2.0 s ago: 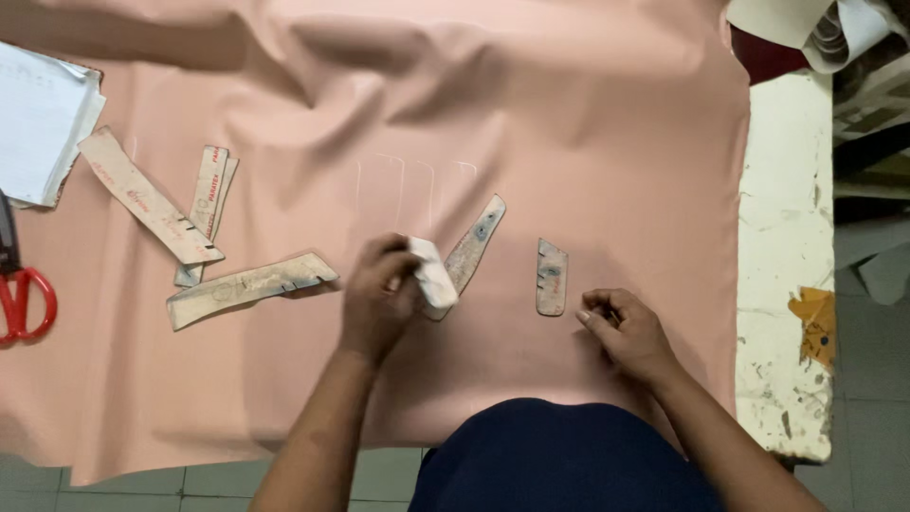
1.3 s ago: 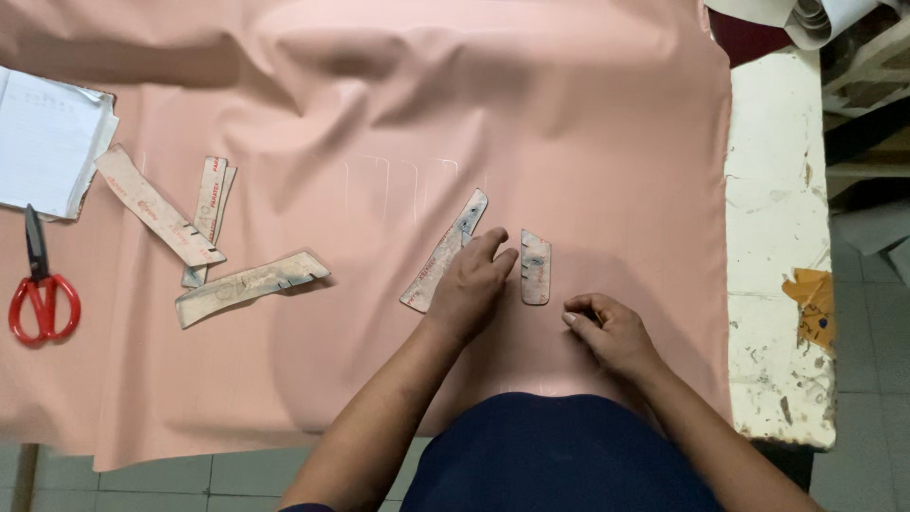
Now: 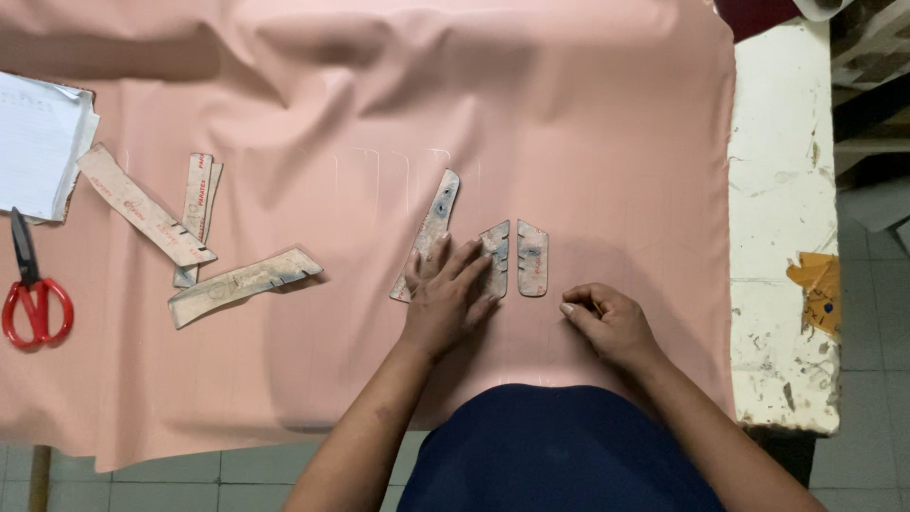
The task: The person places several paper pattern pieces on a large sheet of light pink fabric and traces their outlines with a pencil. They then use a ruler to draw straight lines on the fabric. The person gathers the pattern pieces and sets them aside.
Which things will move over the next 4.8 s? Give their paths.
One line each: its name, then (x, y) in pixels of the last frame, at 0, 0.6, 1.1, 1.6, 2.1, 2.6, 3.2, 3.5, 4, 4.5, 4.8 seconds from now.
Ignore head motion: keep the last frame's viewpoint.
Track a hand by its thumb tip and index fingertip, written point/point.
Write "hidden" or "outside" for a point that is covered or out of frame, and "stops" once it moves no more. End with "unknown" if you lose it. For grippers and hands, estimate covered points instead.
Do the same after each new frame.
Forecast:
small notched cardboard pattern piece: (495, 257) (501, 260) (499, 253) (500, 254) (500, 255) (496, 255) (505, 233) (507, 244) stops
left hand: (495, 300)/(486, 258) (500, 302)/(487, 257) (486, 281)/(485, 246) (492, 292)/(484, 256) (492, 293)/(485, 256) (483, 297)/(477, 255) (506, 286)/(515, 262) (510, 290)/(525, 265) (507, 291)/(521, 264) (494, 275)/(495, 246) (506, 290)/(495, 249)
right hand: (568, 309)/(569, 300) (566, 311)/(566, 304) (567, 306)/(566, 299) (567, 307)/(567, 299) (566, 309)/(568, 302) (543, 299)/(545, 281) (542, 294)/(543, 272) (547, 295)/(546, 276) (542, 295)/(544, 278) (541, 289)/(549, 264) (543, 288)/(550, 262)

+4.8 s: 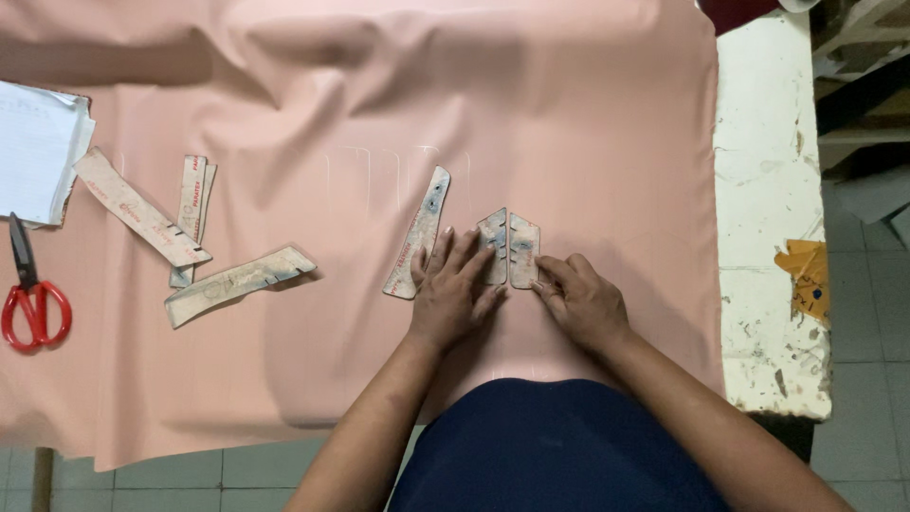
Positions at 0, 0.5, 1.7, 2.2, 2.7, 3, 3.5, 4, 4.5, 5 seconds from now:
left hand: (500, 290)/(488, 251) (496, 284)/(489, 248) (469, 267)/(469, 237) (494, 267)/(483, 230) (495, 281)/(477, 235) (488, 289)/(472, 243) (484, 304)/(470, 261) (520, 260)/(511, 233) (589, 132)/(576, 85) (603, 139)/(586, 97)
right hand: (536, 288)/(542, 262) (535, 287)/(543, 263) (597, 294)/(603, 278) (648, 322)/(669, 305) (645, 353)/(651, 305) (639, 377)/(641, 319) (690, 198)/(698, 181) (685, 75)/(687, 61) (674, 75)/(663, 70) outside

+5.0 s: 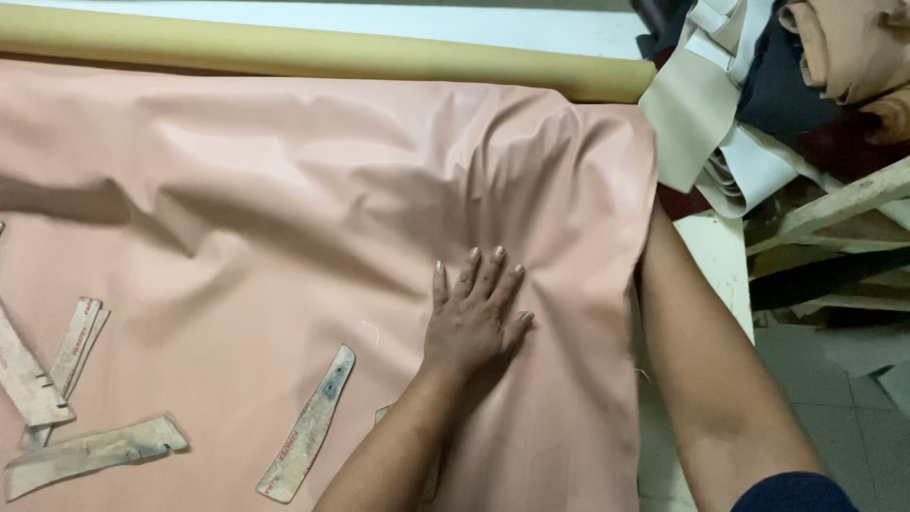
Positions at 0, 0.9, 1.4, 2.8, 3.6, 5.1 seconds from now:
small notched cardboard pattern piece: (382, 415) (385, 420) (387, 423) (405, 452) (402, 462) (402, 462)
small notched cardboard pattern piece: (416, 471) (416, 471) (414, 433) (428, 448) (571, 401) (571, 401)
left hand: (528, 314)/(515, 265) (419, 377)/(416, 347) (412, 416)/(402, 375) (416, 412)/(402, 368) (425, 413)/(408, 365) (428, 409)/(413, 362)
right hand: (588, 132)/(584, 128) (459, 432)/(470, 382) (420, 449)/(435, 396) (428, 405)/(437, 387) outside outside

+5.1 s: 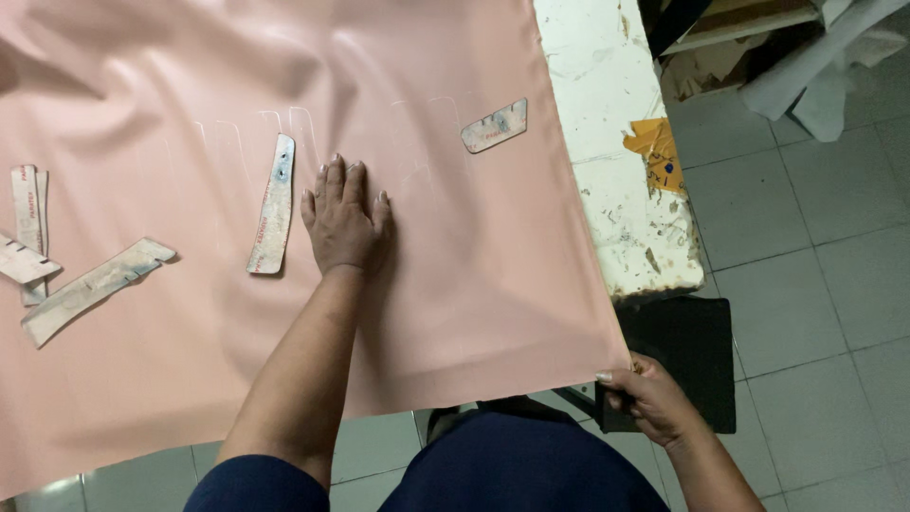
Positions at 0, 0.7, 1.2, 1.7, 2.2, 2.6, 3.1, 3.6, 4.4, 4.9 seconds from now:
small notched cardboard pattern piece: (495, 127) (495, 127) (495, 127) (495, 127) (495, 127) (479, 147) (513, 112) (502, 62) stops
left hand: (382, 197)/(355, 164) (379, 199)/(354, 167) (379, 200)/(352, 168) (395, 203)/(354, 169) (390, 214)/(356, 176) (390, 219)/(359, 182) (437, 198)/(416, 160) (437, 199)/(416, 164) (475, 112)/(468, 79) (489, 95)/(476, 57)
right hand: (603, 373)/(604, 371) (598, 378)/(592, 375) (575, 357)/(590, 367) (622, 368)/(612, 367) (506, 186)/(504, 159) (484, 174)/(480, 142) (528, 90)/(530, 84) (529, 80)/(530, 88) (520, 84)/(526, 89) (526, 91)/(519, 75)

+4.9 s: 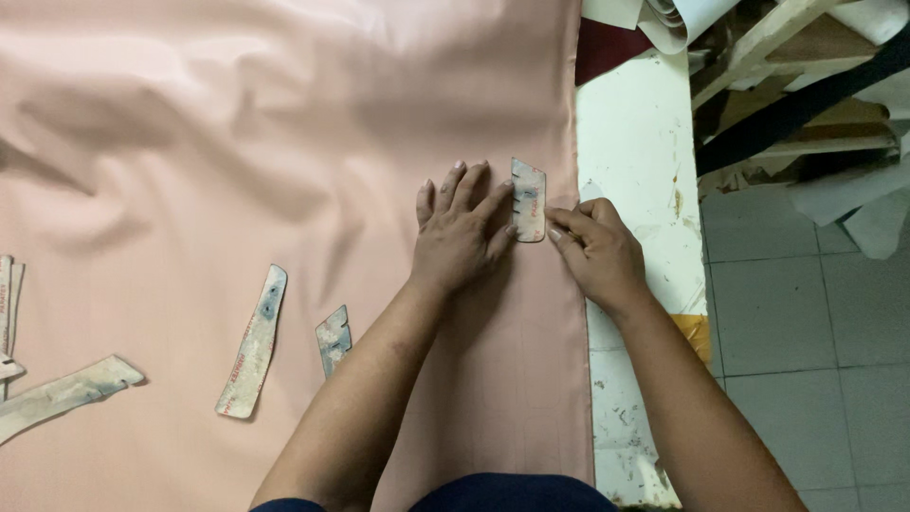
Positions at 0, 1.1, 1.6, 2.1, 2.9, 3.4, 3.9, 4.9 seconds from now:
small notched cardboard pattern piece: (529, 201) (529, 199) (530, 199) (531, 200) (532, 199) (531, 198) (534, 196) (552, 190)
left hand: (513, 229)/(506, 184) (519, 227)/(509, 186) (519, 226)/(509, 185) (520, 228)/(511, 189) (521, 225)/(513, 188) (547, 263)/(546, 231) (545, 263)/(545, 233) (459, 319)/(451, 287)
right hand: (554, 235)/(550, 213) (565, 236)/(558, 216) (565, 237)/(558, 222) (564, 239)/(554, 222) (563, 241)/(554, 223) (564, 240)/(558, 220) (566, 232)/(564, 221) (581, 205)/(580, 227)

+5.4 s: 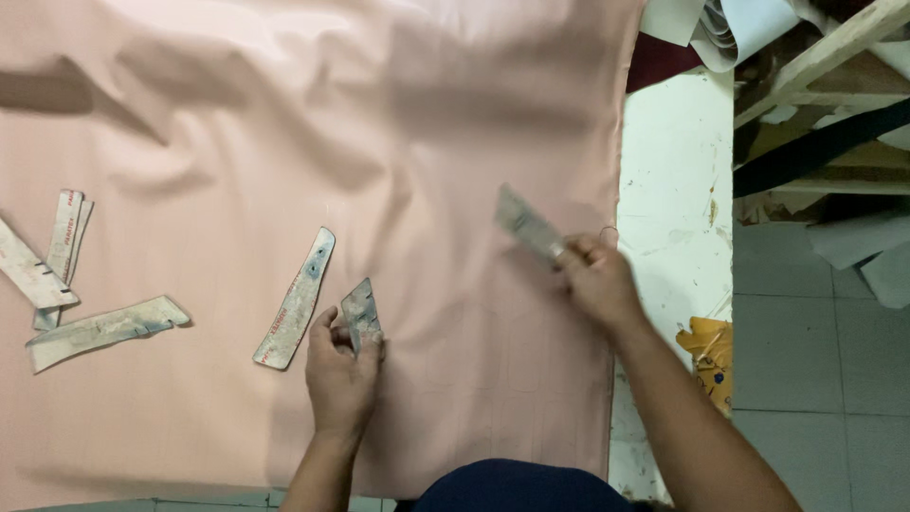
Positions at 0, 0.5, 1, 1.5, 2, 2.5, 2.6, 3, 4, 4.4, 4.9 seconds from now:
small notched cardboard pattern piece: (361, 316) (398, 331) stops
small notched cardboard pattern piece: (530, 228) (497, 267) (598, 202) (575, 203) stops
left hand: (372, 334)/(334, 310) (483, 283)/(478, 257) (543, 228)/(550, 205) (557, 235)/(557, 195) (557, 230)/(554, 192) (558, 231)/(553, 196) (557, 232)/(553, 195) (557, 231)/(553, 194) (559, 230)/(553, 193) (556, 229)/(559, 194) (573, 266)/(580, 228)
right hand: (556, 256)/(550, 256) (513, 290)/(510, 272) (609, 218)/(612, 210) (591, 233)/(592, 217) (593, 233)/(587, 208) (592, 236)/(587, 211) (592, 236)/(587, 214) (590, 235)/(587, 213) (588, 235)/(587, 214) (589, 238)/(588, 215) (599, 177)/(600, 181)

